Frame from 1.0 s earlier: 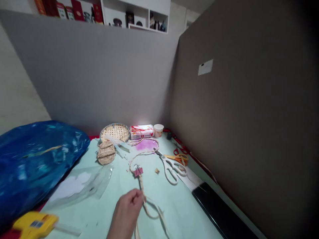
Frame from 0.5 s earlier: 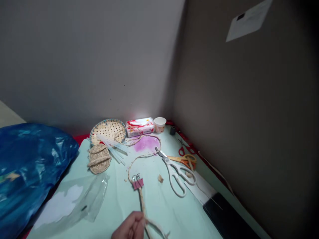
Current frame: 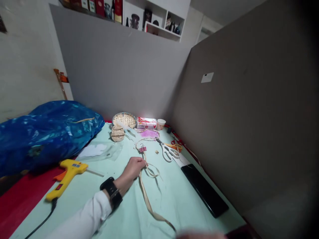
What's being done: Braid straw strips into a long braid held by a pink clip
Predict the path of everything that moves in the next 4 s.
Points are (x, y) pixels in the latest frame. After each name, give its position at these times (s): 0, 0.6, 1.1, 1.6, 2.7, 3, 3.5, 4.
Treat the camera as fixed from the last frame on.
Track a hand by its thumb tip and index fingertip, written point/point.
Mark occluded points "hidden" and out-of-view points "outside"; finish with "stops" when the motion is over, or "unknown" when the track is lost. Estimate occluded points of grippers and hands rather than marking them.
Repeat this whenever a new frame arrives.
right hand: (175, 208)/(171, 196) (153, 161)/(152, 170) (151, 164)/(148, 169) (151, 164)/(150, 165) (147, 163)/(144, 168) (149, 162)/(146, 168) (149, 162)/(147, 168) (150, 161)/(149, 166)

